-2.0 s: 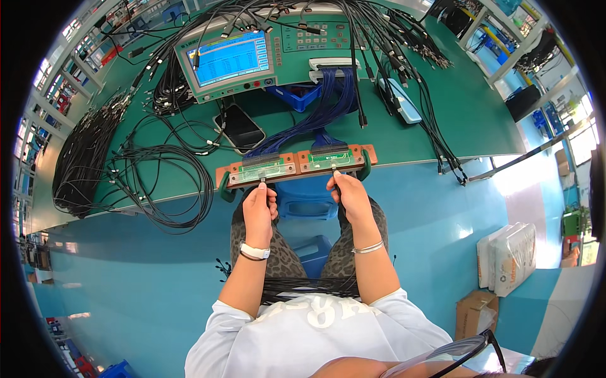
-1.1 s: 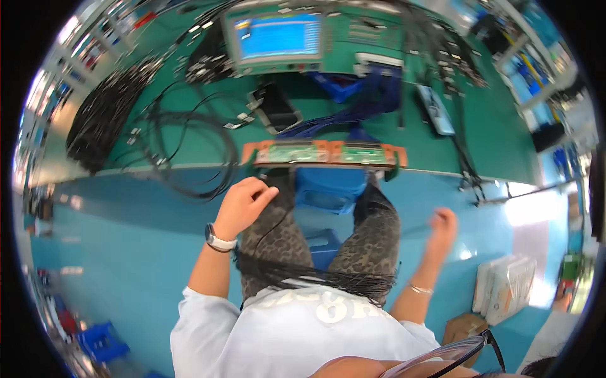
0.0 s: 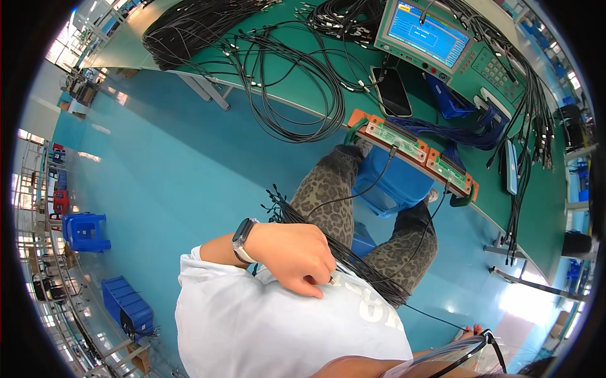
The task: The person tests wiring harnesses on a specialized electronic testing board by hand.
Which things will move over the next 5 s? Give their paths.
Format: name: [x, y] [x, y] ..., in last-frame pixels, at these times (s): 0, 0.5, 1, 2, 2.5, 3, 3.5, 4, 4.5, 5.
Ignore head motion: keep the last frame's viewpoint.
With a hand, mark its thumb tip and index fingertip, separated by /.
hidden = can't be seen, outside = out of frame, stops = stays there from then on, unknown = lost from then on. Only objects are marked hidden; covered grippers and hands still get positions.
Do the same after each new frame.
black USB cable: [319, 207] [319, 207] [319, 207] [319, 207] [319, 207] [319, 207] [350, 259] stops
black USB cable: hidden hidden hidden [233, 208] [358, 267] [374, 286] [378, 273] [384, 261] stops
left hand: [320, 292]/[301, 273] [313, 257]/[298, 248] [261, 126]/[268, 147] [307, 246]/[305, 254] [211, 130]/[219, 131] [275, 114]/[286, 120] [383, 150]/[380, 152] [391, 168]/[386, 180] [387, 155]/[382, 168] [385, 152]/[383, 165]
right hand: [470, 331]/[477, 325] [470, 334]/[477, 329] [483, 309]/[484, 308] [467, 305]/[465, 274] [484, 328]/[479, 326] [489, 299]/[489, 294] [450, 177]/[440, 183] [438, 192]/[428, 200] [440, 191]/[429, 198] [444, 186]/[431, 191]

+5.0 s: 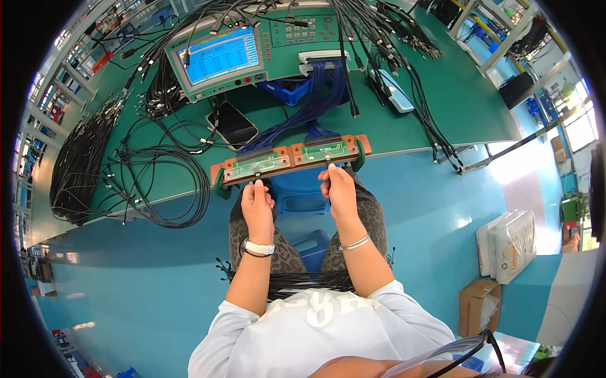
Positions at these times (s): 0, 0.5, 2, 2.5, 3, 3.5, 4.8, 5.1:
black USB cable: [303, 276] [228, 280] [228, 280] [228, 280] [228, 280] [228, 280] [297, 263] [299, 263]
black USB cable: hidden hidden [226, 259] [312, 241] [314, 271] [311, 279] [305, 225] [302, 227]
left hand: [259, 180]/[266, 191] [183, 242]/[184, 247] [267, 279]/[277, 273] [150, 231]/[151, 231] [130, 237]/[142, 228] [127, 266]/[136, 257] [266, 191]/[276, 204] [264, 186]/[274, 199]
right hand: [333, 164]/[325, 177] [477, 231]/[475, 227] [296, 211]/[261, 224] [500, 231]/[495, 233] [501, 249]/[496, 242] [501, 264]/[498, 255] [333, 174]/[326, 184] [334, 172]/[326, 181]

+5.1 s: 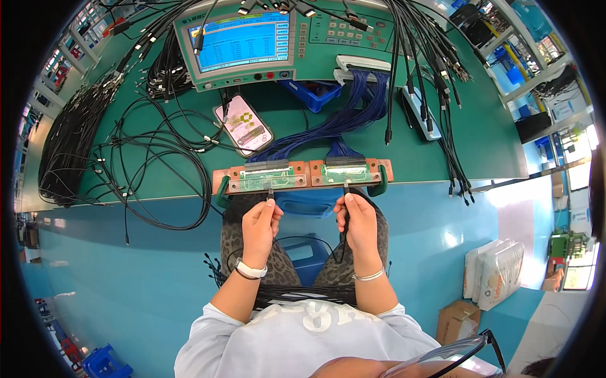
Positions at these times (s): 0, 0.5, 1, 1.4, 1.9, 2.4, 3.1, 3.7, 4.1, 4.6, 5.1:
black USB cable: [301, 236] [303, 235] [300, 236] [303, 236] [310, 248] [310, 248] [310, 248] [310, 248] [310, 248] [310, 248] [297, 286]
black USB cable: hidden hidden hidden hidden hidden hidden [225, 287] [291, 341] [305, 321] [310, 320] [318, 260]
left hand: [271, 201]/[280, 215] [269, 200]/[278, 213] [268, 201]/[277, 215] [267, 199]/[279, 212] [172, 254]/[173, 262] [132, 256]/[123, 256] [230, 283]/[238, 294] [108, 290]/[102, 286] [113, 283]/[115, 274] [211, 213]/[221, 225] [264, 187]/[276, 201]
right hand: [349, 195]/[340, 203] [349, 194]/[340, 202] [351, 194]/[341, 201] [349, 191]/[343, 199] [478, 277]/[482, 269] [497, 291]/[504, 289] [262, 308]/[248, 280] [494, 278]/[491, 282] [485, 285]/[482, 282] [410, 214]/[395, 215] [345, 196]/[332, 202]

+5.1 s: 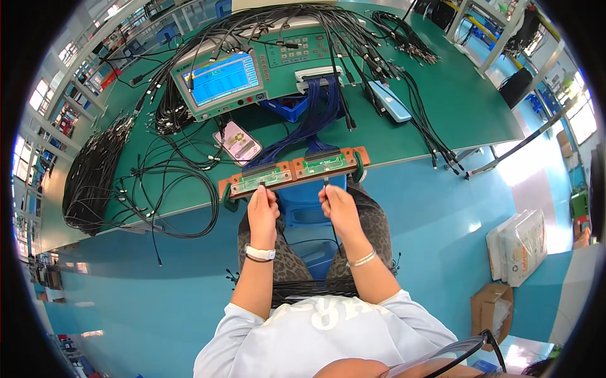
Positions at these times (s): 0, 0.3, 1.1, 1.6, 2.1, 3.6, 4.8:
black USB cable: [311, 240] [313, 240] [310, 237] [312, 227] [311, 229] [298, 283] [298, 283]
black USB cable: hidden hidden hidden hidden hidden [151, 218] [301, 302]
left hand: [258, 187]/[271, 197] [265, 203]/[277, 212] [261, 195]/[273, 206] [260, 195]/[274, 205] [260, 194]/[273, 205] [191, 232]/[200, 240] [147, 267]/[156, 268]
right hand: [329, 185]/[321, 193] [331, 186]/[324, 196] [331, 176]/[322, 185] [331, 177]/[324, 191] [331, 179]/[325, 193] [327, 249]/[308, 249] [465, 208]/[461, 203]

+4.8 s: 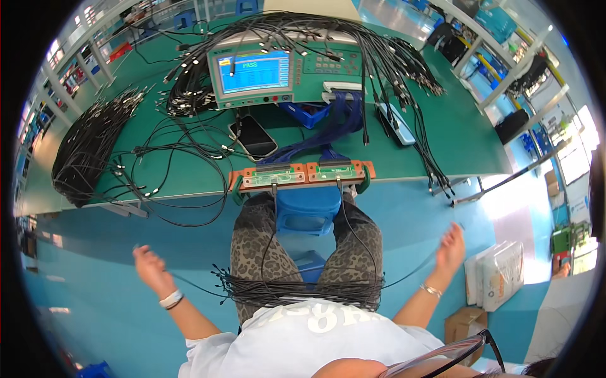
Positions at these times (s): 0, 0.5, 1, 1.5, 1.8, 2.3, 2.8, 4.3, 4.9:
black USB cable: [308, 283] [307, 287] [309, 284] [310, 283] [313, 282] [298, 297] hidden hidden hidden
black USB cable: [303, 301] [306, 292] [309, 281] [313, 281] [316, 278] [305, 284] [305, 284] [305, 284] [310, 285]
black USB cable: hidden hidden hidden hidden hidden hidden [213, 212] [304, 294] [306, 283]
left hand: [138, 251]/[148, 253] [262, 187]/[273, 195] [272, 198]/[279, 210] [270, 194]/[279, 205] [268, 191]/[279, 199] [159, 247]/[164, 261] [203, 207]/[213, 220] [243, 205]/[250, 214] [269, 197]/[278, 207]
right hand: [454, 229]/[450, 225] [335, 193]/[326, 200] [337, 191]/[330, 198] [341, 190]/[335, 198] [399, 221]/[398, 207] [467, 261]/[473, 259] [273, 252]/[263, 249] [364, 190]/[353, 196] [335, 190]/[328, 201]

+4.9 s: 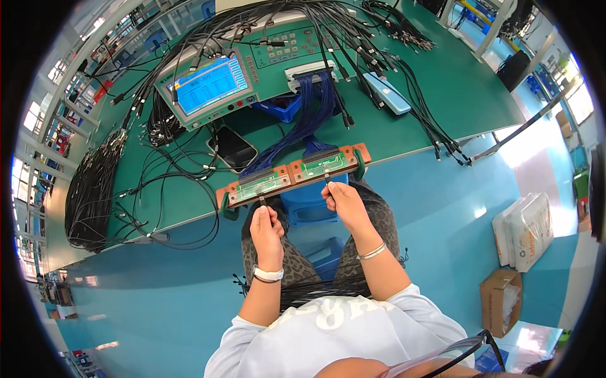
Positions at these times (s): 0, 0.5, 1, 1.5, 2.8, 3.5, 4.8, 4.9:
black USB cable: [322, 282] [322, 283] [315, 283] [315, 283] [315, 283] [315, 283] [317, 268] [317, 269]
black USB cable: hidden hidden hidden hidden [237, 292] [311, 304] [316, 262] [316, 263]
left hand: [261, 206]/[273, 214] [263, 202]/[274, 212] [237, 220]/[242, 235] [179, 247]/[195, 258] [217, 286]/[229, 284] [179, 314]/[178, 309] [261, 208]/[271, 217] [263, 207]/[272, 218]
right hand: [331, 183]/[326, 195] [333, 178]/[326, 188] [436, 203]/[441, 190] [443, 203]/[450, 193] [324, 250]/[294, 265] [505, 216]/[500, 216] [333, 189]/[329, 201] [332, 188]/[329, 200]

